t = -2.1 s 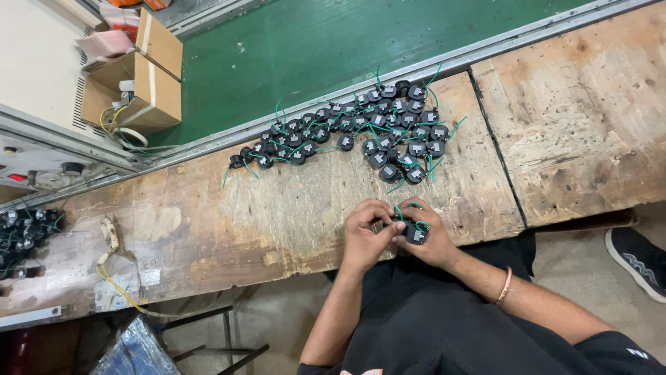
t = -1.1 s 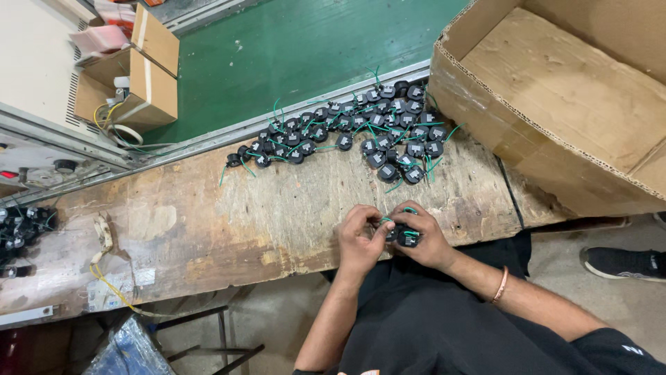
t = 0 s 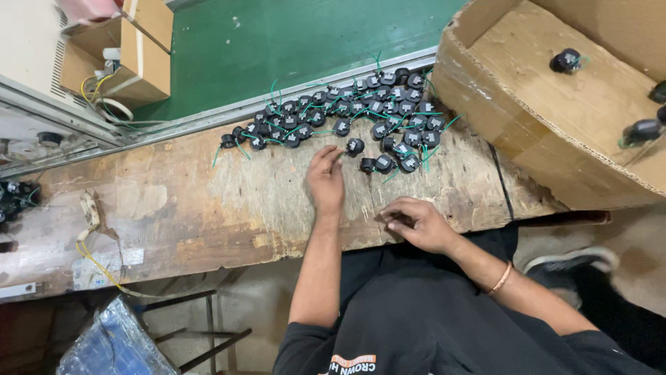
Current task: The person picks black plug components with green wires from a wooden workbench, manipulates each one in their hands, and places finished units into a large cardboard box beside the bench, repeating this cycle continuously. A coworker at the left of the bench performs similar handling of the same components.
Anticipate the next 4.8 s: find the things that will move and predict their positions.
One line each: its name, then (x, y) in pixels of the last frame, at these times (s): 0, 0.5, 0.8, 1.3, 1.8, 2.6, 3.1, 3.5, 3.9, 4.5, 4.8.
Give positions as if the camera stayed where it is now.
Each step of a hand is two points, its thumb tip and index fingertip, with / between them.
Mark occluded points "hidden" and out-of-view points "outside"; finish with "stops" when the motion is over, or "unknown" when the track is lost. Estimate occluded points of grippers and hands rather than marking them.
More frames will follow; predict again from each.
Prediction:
black plug with green wire: (355, 147) (367, 162) (405, 215) (409, 237) (413, 232) (410, 220) (411, 218) (407, 217) stops
black plug with green wire: hidden hidden hidden hidden hidden hidden hidden hidden hidden (312, 162) (296, 189)
black plug with green wire: hidden hidden hidden hidden hidden hidden hidden hidden (308, 165) (309, 185) (309, 185)
left hand: (339, 162)/(341, 150) (359, 155)/(357, 146) (396, 201)/(399, 195) (408, 248)/(404, 233) (409, 222)/(394, 211) (406, 206)/(403, 194) (358, 191)/(350, 190) (271, 115)/(243, 96) (336, 164)/(320, 145) (303, 181)/(306, 172) (292, 190)/(289, 183)
right hand: (390, 226)/(385, 218) (403, 220)/(396, 208) (400, 230)/(393, 199) (400, 249)/(401, 233) (401, 242)/(401, 226) (403, 231)/(399, 212) (400, 227)/(400, 212) (398, 222)/(390, 212) (392, 224)/(386, 218) stops

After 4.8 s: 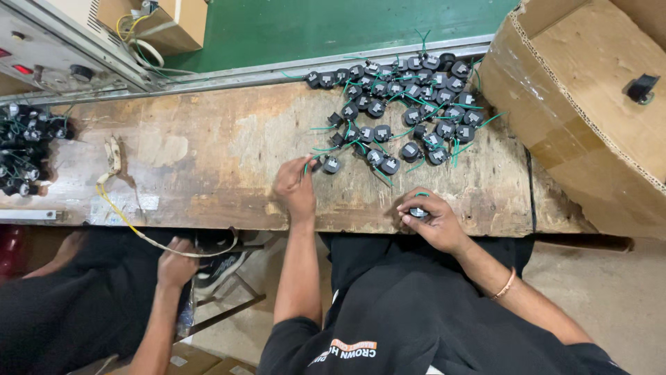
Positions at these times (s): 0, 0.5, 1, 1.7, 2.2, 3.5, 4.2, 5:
black plug with green wire: (315, 164) (409, 222) (416, 223) (445, 228) (428, 225) (429, 241) (439, 220) (446, 228)
black plug with green wire: (331, 165) (331, 165) (331, 165) (329, 175) (383, 224) (414, 245) (424, 206) (436, 216)
black plug with green wire: (375, 157) (375, 157) (375, 157) (375, 157) (375, 157) (375, 157) (403, 219) (407, 226)
left hand: (311, 164)/(309, 156) (412, 208)/(415, 202) (344, 194)/(344, 196) (311, 185)/(328, 169) (376, 203)/(377, 197) (405, 222)/(395, 216) (397, 204)/(397, 194) (378, 175)/(374, 165)
right hand: (405, 218)/(402, 211) (398, 234)/(396, 210) (401, 232)/(408, 219) (418, 233)/(413, 219) (405, 238)/(400, 205) (404, 247)/(407, 228) (419, 225)/(415, 192) (417, 235)/(419, 205)

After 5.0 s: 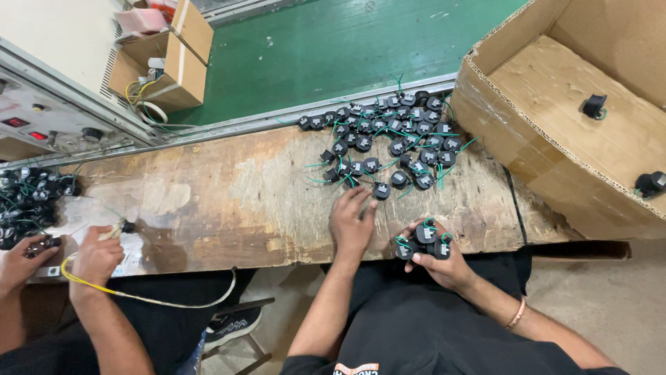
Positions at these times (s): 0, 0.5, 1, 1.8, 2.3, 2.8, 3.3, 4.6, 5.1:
black plug with green wire: (442, 248) (453, 235) (447, 236) hidden hidden hidden hidden hidden hidden
black plug with green wire: (426, 233) (442, 217) (441, 217) hidden hidden hidden hidden hidden hidden
black plug with green wire: (405, 250) (417, 225) (416, 222) hidden hidden hidden hidden hidden hidden
black plug with green wire: (381, 191) (379, 219) (413, 239) (597, 108) hidden hidden hidden hidden hidden
black plug with green wire: hidden hidden hidden (354, 181) (352, 180) (395, 236) (403, 249) (403, 234) (403, 237)
left hand: (373, 204)/(367, 195) (375, 219)/(373, 209) (399, 238)/(399, 233) (348, 204)/(325, 177) (346, 187)/(336, 176) (392, 232)/(389, 224) (405, 246)/(393, 239) (395, 238)/(389, 231) (380, 225)/(378, 214)
right hand: (416, 257)/(414, 229) (431, 240)/(431, 206) (423, 244)/(429, 211) (626, 135)/(620, 99) (396, 262)/(387, 238) (400, 263)/(398, 223) (399, 260)/(401, 245) (396, 248)/(393, 236) (394, 248)/(391, 236)

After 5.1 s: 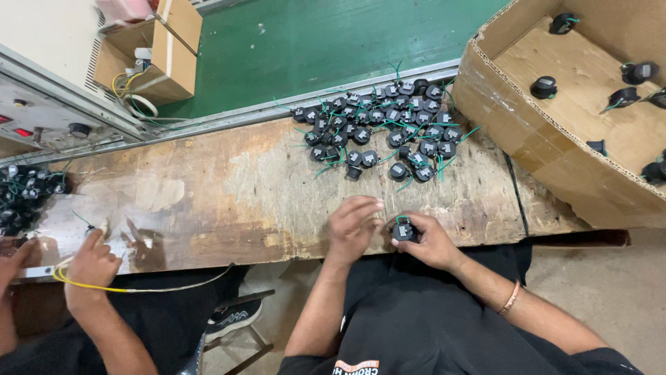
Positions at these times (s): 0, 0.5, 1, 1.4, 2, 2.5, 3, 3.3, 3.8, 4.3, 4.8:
black plug with green wire: (354, 173) (354, 173) (356, 181) (352, 190) (409, 232) (411, 235) (406, 239) (406, 233) (408, 225) stops
left hand: (381, 221)/(378, 209) (391, 228)/(382, 224) (353, 188)/(345, 177) (364, 192)/(351, 182) (393, 209)/(393, 200) (406, 242)/(399, 233) (404, 230)/(397, 227) (427, 229)/(417, 219) (549, 336)/(583, 314) (557, 329)/(593, 319) (536, 323)/(573, 311)
right hand: (394, 244)/(391, 231) (394, 250)/(392, 232) (398, 243)/(394, 226) (405, 236)/(394, 218) (399, 250)/(396, 225) (397, 247)/(399, 233) (394, 247)/(396, 229) (402, 239)/(402, 224) stops

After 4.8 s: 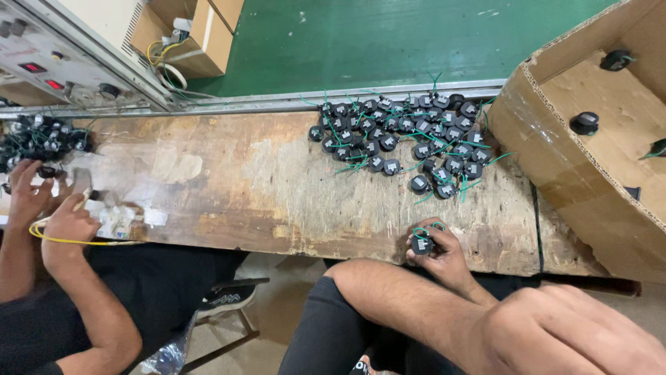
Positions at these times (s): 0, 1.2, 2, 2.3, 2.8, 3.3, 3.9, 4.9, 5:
black plug with green wire: (421, 244) outside hidden hidden hidden hidden hidden hidden hidden
black plug with green wire: hidden hidden (325, 197) (413, 234) (418, 245) (412, 253) (410, 255) (418, 251) (418, 252)
left hand: outside (342, 197)/(322, 178) (328, 188)/(328, 178) (405, 223)/(416, 217) (410, 252)/(406, 243) (417, 251)/(395, 243) (364, 225)/(361, 210) (331, 188)/(334, 188) (320, 166)/(310, 156)
right hand: (408, 255)/(412, 239) (614, 173)/(631, 171) (410, 257)/(405, 244) (415, 254)/(420, 216) (405, 257)/(411, 242) (402, 261)/(402, 243) (394, 264)/(397, 247) (405, 258)/(404, 240) (405, 257)/(402, 240)

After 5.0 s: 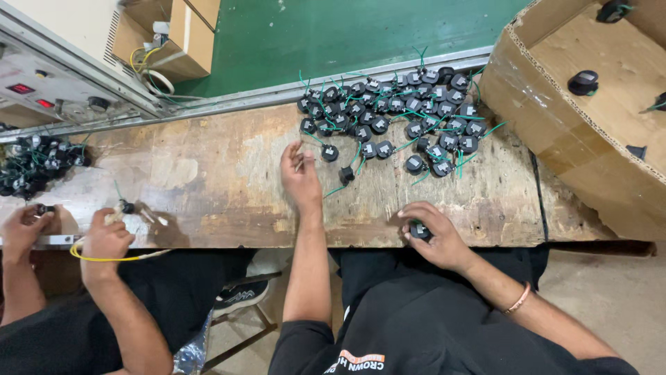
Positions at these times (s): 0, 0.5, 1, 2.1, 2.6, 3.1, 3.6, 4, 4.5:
black plug with green wire: (330, 153) (337, 169) (345, 187) (419, 224) hidden hidden hidden hidden hidden
black plug with green wire: (347, 175) (347, 175) (347, 175) (347, 175) (408, 230) (407, 235) (426, 238) (435, 231) (443, 221)
black plug with green wire: (368, 151) (368, 151) (368, 151) (368, 151) (368, 151) (368, 151) (368, 151) (366, 159) (389, 198)
left hand: (313, 153)/(302, 144) (348, 173)/(352, 156) (338, 188)/(338, 181) (346, 201)/(336, 186) (393, 214)/(400, 210) (411, 225)/(394, 220) (361, 165)/(362, 149) (361, 165)/(364, 152) (377, 190)/(384, 187)
right hand: (406, 235)/(402, 218) (406, 237)/(402, 224) (410, 232)/(411, 197) (410, 234)/(406, 208) (401, 248)/(400, 216) (402, 243)/(402, 222) (402, 244)/(417, 235) (408, 239)/(421, 229) (416, 226)/(415, 202)

